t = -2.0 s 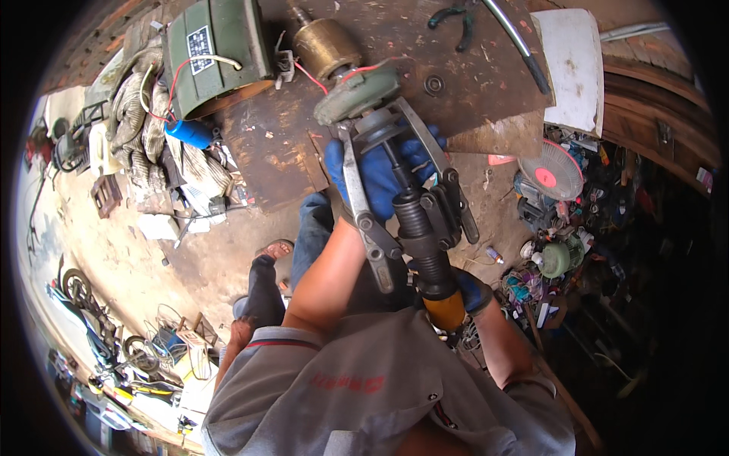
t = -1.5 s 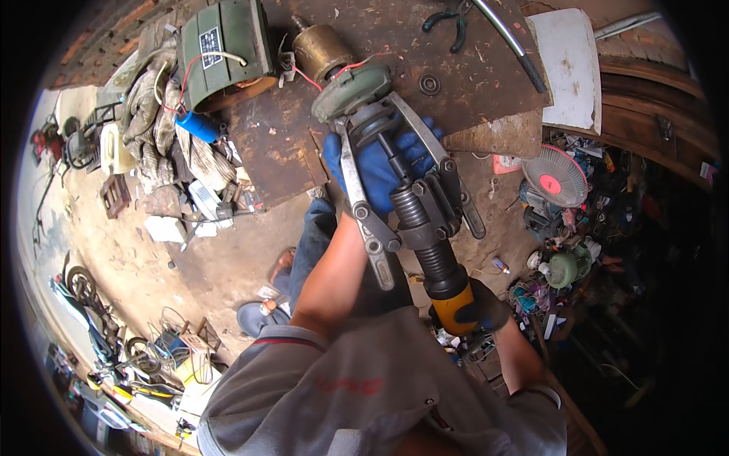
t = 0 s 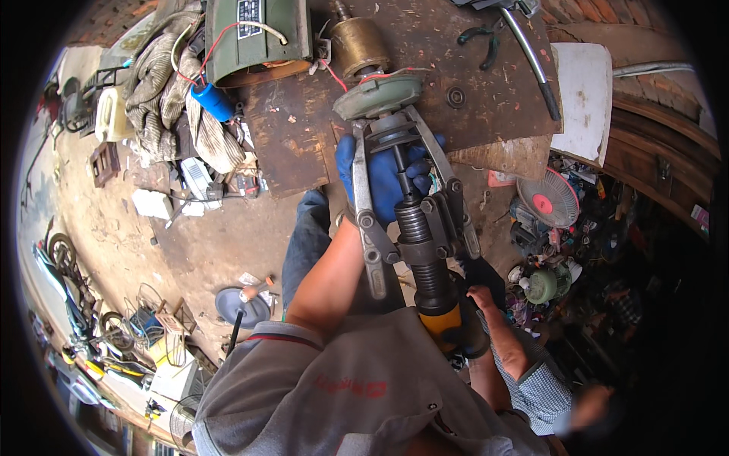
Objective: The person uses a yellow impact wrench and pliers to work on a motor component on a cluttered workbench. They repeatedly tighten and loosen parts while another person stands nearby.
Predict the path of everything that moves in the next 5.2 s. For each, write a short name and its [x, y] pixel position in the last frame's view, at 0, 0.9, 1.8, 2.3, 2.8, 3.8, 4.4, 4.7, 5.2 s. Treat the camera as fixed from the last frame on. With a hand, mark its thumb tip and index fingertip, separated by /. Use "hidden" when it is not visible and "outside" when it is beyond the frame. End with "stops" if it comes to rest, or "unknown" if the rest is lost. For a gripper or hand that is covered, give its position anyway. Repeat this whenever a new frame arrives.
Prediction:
yellow and black hydraulic gear puller: [423, 245] [428, 243] [422, 241] [396, 224] [401, 223] [440, 212] [473, 168] stops
motor rotor with green end cap: [370, 72] [369, 76] [364, 75] hidden hidden [363, 49] [372, 42] [374, 44] [368, 42]
right hand: [445, 332]/[435, 298] [465, 348]/[458, 316] [471, 337]/[459, 343] [460, 338]/[455, 343] [468, 339]/[457, 340] [497, 298]/[482, 302] [548, 243]/[527, 235] [534, 260]/[524, 234] [541, 251]/[529, 241]

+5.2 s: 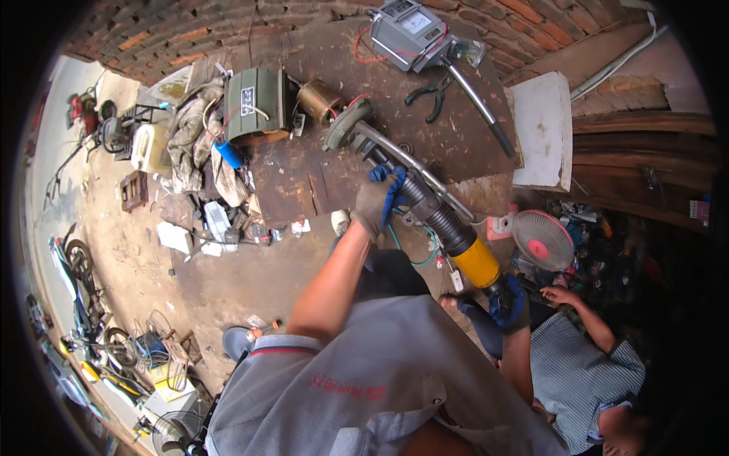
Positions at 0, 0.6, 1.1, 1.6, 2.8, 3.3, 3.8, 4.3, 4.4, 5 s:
yellow and black hydraulic gear puller: [428, 210] [446, 201] [447, 198] [445, 194] [448, 190] [446, 193] [444, 193] [440, 195] stops
motor rotor with green end cap: [336, 113] [347, 114] [352, 106] [348, 104] [354, 100] [352, 101] [362, 97] [368, 90] stops
steel pump handle with black grip: [481, 107] [481, 107] [481, 107] [481, 107] [543, 131] [502, 130] [581, 116] [497, 123] [490, 124] [482, 133]
left hand: [399, 172]/[403, 172] [417, 170]/[412, 163] [435, 184]/[419, 173] [424, 178]/[403, 157] [433, 168]/[418, 153] [429, 172]/[415, 157] [433, 172]/[420, 154] [429, 168]/[419, 152] [427, 167]/[420, 152] [424, 164]/[417, 150]
right hand: [506, 280]/[493, 272] [515, 260]/[495, 260] [510, 256]/[499, 257] [526, 200]/[524, 195] [670, 107]/[640, 113] [606, 102]/[569, 95] [695, 149]/[662, 103] [547, 161]/[533, 158] [536, 168]/[525, 164] [475, 238]/[471, 220]

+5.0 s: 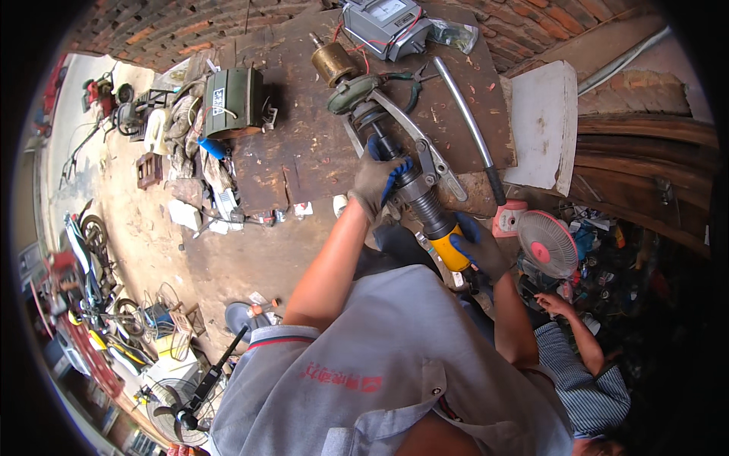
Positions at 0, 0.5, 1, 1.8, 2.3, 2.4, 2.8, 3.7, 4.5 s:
yellow and black hydraulic gear puller: [417, 190] [418, 189] [413, 193] [418, 182] [422, 179] [422, 178] [420, 176] [420, 173] [422, 169]
left hand: [402, 156]/[397, 141] [351, 108]/[372, 103] [350, 110]/[377, 106] [349, 106]/[376, 97] [353, 108]/[371, 94] [354, 107]/[373, 93] [356, 109]/[374, 93] [358, 109]/[374, 99] [365, 104]/[381, 96]
right hand: [454, 238]/[454, 218] [432, 250]/[449, 210] [425, 257]/[438, 221] [441, 244]/[437, 217] [451, 233]/[448, 200] [453, 229]/[452, 199] [399, 98]/[408, 91] [380, 104]/[390, 96] [380, 99]/[382, 93]

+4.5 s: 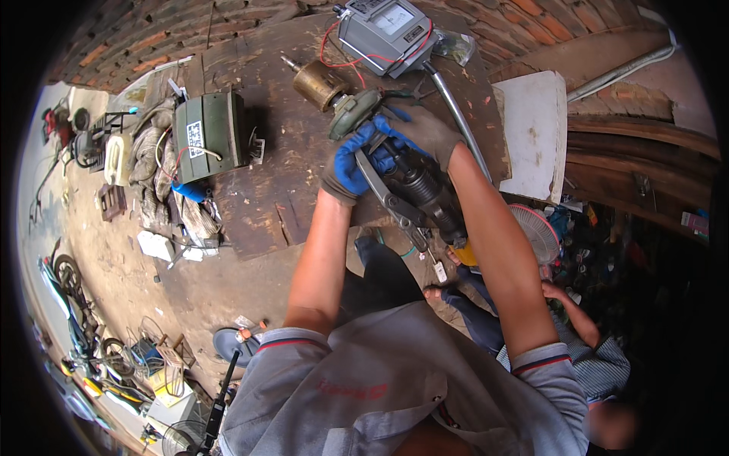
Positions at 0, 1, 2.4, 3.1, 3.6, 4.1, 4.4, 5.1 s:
yellow and black hydraulic gear puller: [429, 196] [429, 191] [428, 188] [431, 192] [416, 191] [412, 183] [418, 184] [394, 174]
motor rotor with green end cap: [339, 101] [342, 101] [340, 97] [338, 92] [336, 94] [341, 86] [352, 91] [322, 81]
steel pump handle with black grip: [468, 132] [468, 132] [468, 132] [465, 148] [513, 178] [577, 303] [554, 287] [528, 268]
left hand: [366, 129]/[381, 119] [371, 127]/[385, 113] [366, 127]/[383, 113] [354, 120]/[375, 107] [348, 105]/[374, 101] [362, 115]/[377, 100] [391, 133]/[382, 98] [334, 102]/[356, 88]
right hand: [381, 122]/[377, 112] [381, 96]/[393, 82] [288, 85]/[316, 72] [494, 208]/[506, 197] [555, 236]/[562, 210] [624, 342]/[622, 330] [614, 301]/[609, 294] [586, 268]/[583, 258]

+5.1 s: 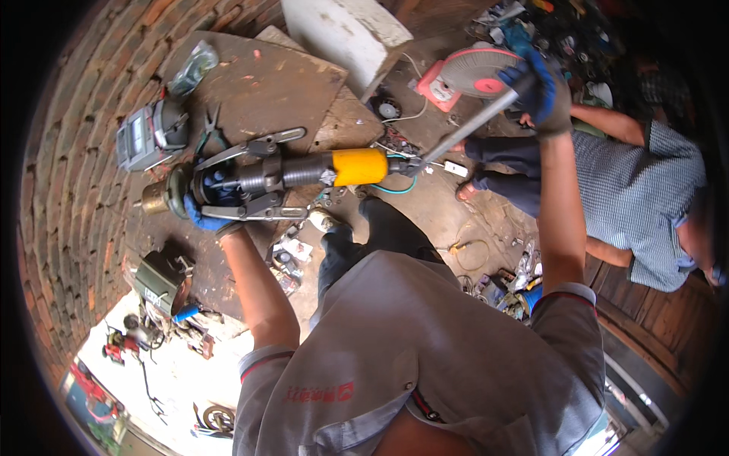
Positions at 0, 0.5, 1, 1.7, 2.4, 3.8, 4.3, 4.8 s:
yellow and black hydraulic gear puller: [277, 173] [288, 171] [285, 170] [289, 167] stops
motor rotor with green end cap: [167, 195] [170, 192] [170, 190] [173, 191] [174, 194] [180, 187] [179, 187] [174, 189]
steel pump handle with black grip: [481, 119] [491, 127] [476, 125] [497, 143] [505, 143] [514, 132] [511, 132] [494, 141]
left hand: [185, 195]/[190, 167] [189, 196]/[189, 165] [186, 194]/[182, 167] [192, 195]/[201, 163] [195, 196]/[201, 164] [204, 185]/[209, 156] [205, 186]/[208, 159] [204, 181]/[212, 154]
right hand: [540, 63]/[527, 55] [565, 68]/[551, 64] [512, 69]/[514, 49] [588, 107]/[575, 111] [583, 115]/[565, 106] [587, 111]/[577, 102] [574, 108]/[565, 97] [562, 119]/[553, 108]

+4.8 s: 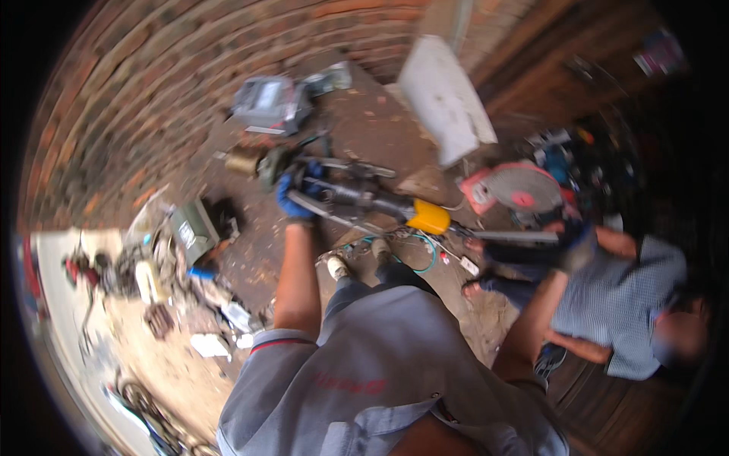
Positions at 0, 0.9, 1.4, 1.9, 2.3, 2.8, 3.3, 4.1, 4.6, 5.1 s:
yellow and black hydraulic gear puller: [370, 198] [351, 187] [352, 188] [358, 194] [350, 192] [339, 206] [352, 205] [361, 199] [360, 197] [369, 197]
motor rotor with green end cap: [260, 163] [276, 157] [265, 158] [254, 165] stops
left hand: [291, 172]/[307, 155] [310, 148]/[326, 139] [303, 153]/[319, 144] [275, 175]/[298, 157] [282, 176]/[300, 164] [293, 176]/[300, 165] [276, 182]/[297, 165] [275, 180]/[298, 160] [275, 179]/[299, 160] [282, 179]/[301, 158]
right hand: [578, 226]/[574, 217] [567, 237]/[563, 236] [568, 242]/[566, 239] [569, 242]/[563, 240] [560, 251]/[562, 250] [555, 263]/[557, 261] [533, 250]/[550, 235] [584, 253]/[580, 248] [566, 256]/[567, 246] [567, 244]/[560, 234]

